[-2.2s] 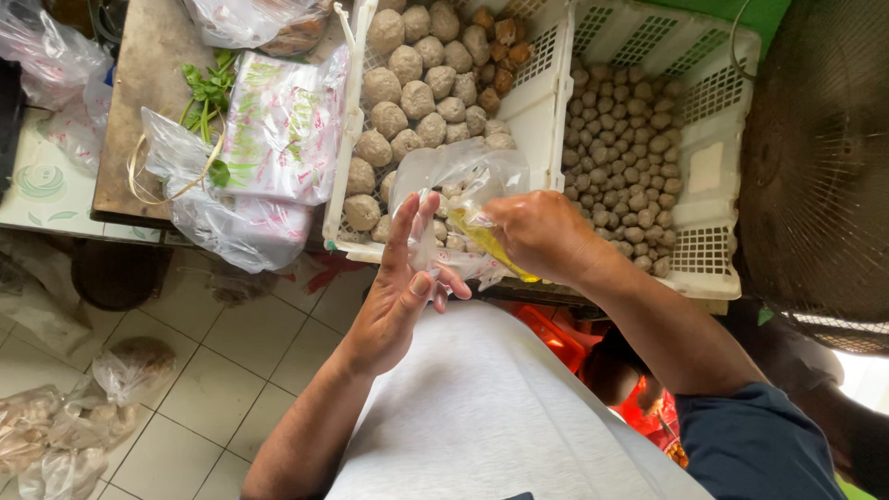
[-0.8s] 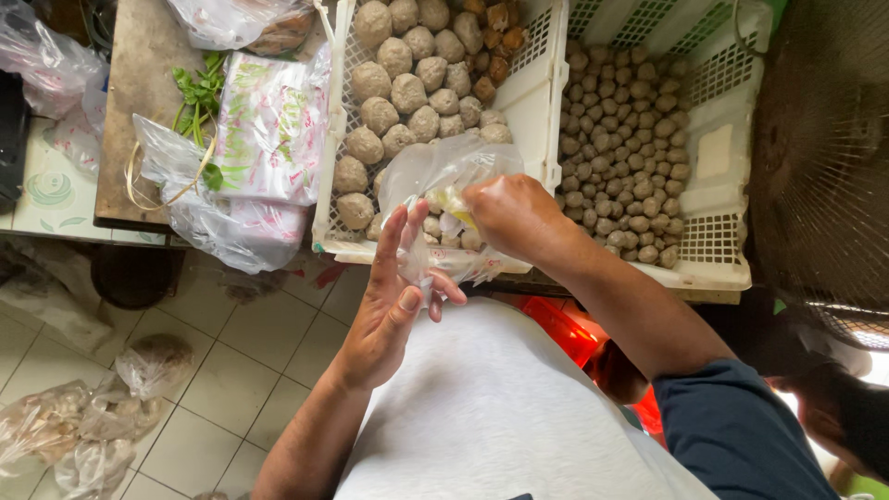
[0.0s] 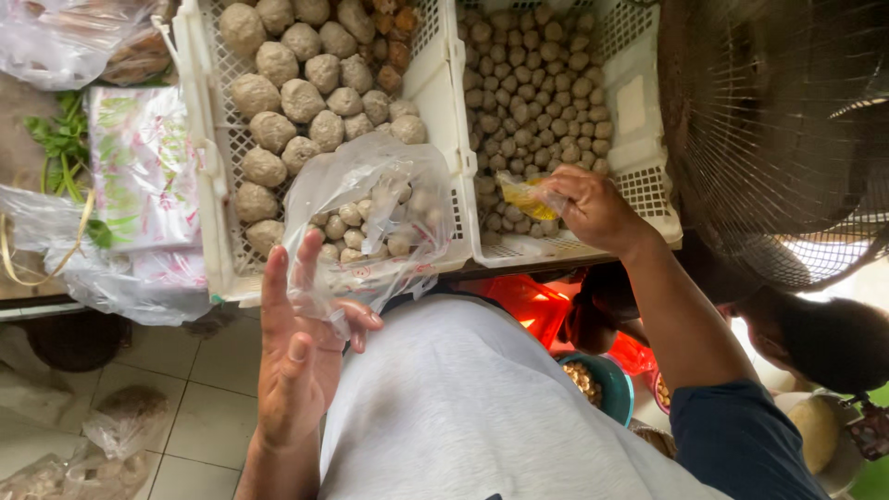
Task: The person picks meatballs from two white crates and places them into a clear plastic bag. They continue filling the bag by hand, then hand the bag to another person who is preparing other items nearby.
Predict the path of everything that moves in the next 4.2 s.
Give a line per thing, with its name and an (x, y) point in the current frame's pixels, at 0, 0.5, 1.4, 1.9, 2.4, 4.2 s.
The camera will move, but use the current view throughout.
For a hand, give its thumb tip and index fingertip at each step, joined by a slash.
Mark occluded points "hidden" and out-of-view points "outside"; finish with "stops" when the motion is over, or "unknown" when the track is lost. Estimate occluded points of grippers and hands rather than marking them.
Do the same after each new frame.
clear plastic bag of meatballs: (368, 222) (380, 211) (316, 234) (300, 224) (298, 220) outside
yellow plastic scoop: (528, 199) (496, 217) hidden hidden hidden hidden
left hand: (299, 338)/(278, 245) (314, 328)/(296, 240) (296, 323)/(274, 228) (265, 318)/(253, 222) (298, 293)/(284, 202) outside
right hand: (542, 197)/(535, 195) (520, 240)/(510, 229) (359, 200)/(351, 191) (338, 200)/(328, 184) (355, 200)/(341, 173) (143, 281)/(87, 239)

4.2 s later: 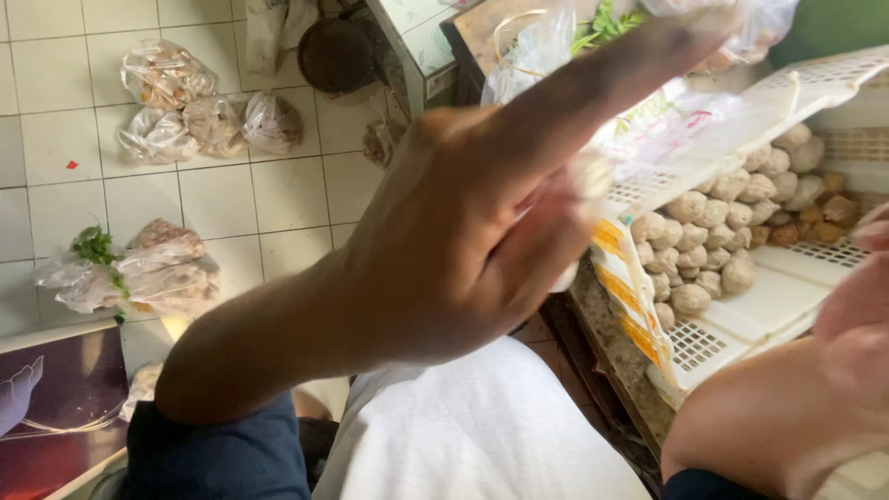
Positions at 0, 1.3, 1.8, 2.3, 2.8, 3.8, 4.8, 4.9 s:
clear plastic bag of meatballs: (583, 187) (334, 205) (307, 182) (374, 124) (558, 305) outside outside outside
small filled plastic bag: (385, 142) (367, 115) (374, 123) (408, 123) (576, 306) outside hidden hidden
left hand: (576, 273)/(649, 180) (332, 250)/(340, 239) (309, 218)/(313, 211) (389, 166)/(398, 140) (525, 301)/(533, 303) outside outside outside
right hand: (867, 312)/(888, 254) (368, 128)/(384, 124) (369, 138)/(375, 144) (380, 152)/(394, 152) (555, 342)/(548, 349) outside outside outside

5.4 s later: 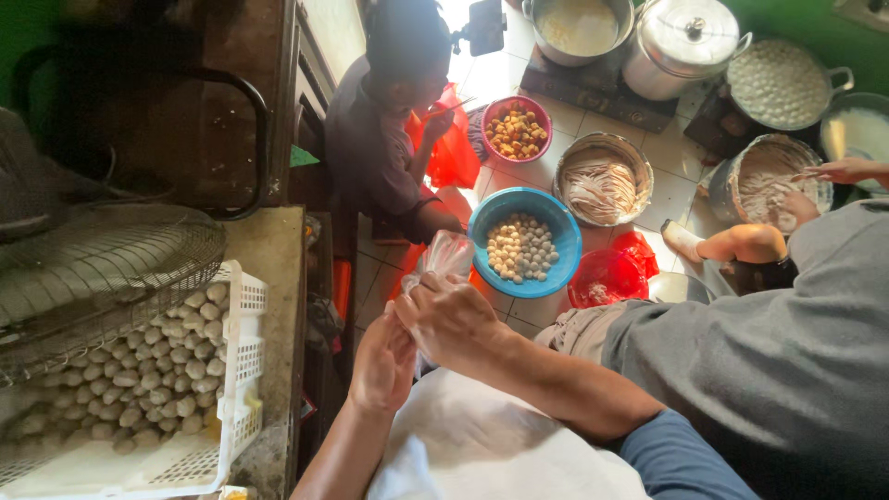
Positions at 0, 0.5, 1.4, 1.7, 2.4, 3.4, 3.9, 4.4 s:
clear plastic bag of meatballs: (438, 271) (424, 270) (420, 329) (425, 321) (419, 305) (428, 288) (446, 261) (432, 257)
left hand: (387, 304)/(416, 300) (410, 264)/(415, 267) (382, 342)/(387, 364) (393, 338)/(396, 357) (394, 326)/(396, 347) (393, 308)/(397, 324) (414, 276)/(414, 293) (407, 270)/(410, 286)
right hand: (416, 316)/(415, 300) (484, 334)/(481, 316) (558, 317)/(557, 313) (546, 308)/(547, 306) (556, 321)/(558, 320) (557, 314)/(559, 313) (560, 312)/(563, 311) (552, 321)/(555, 322)

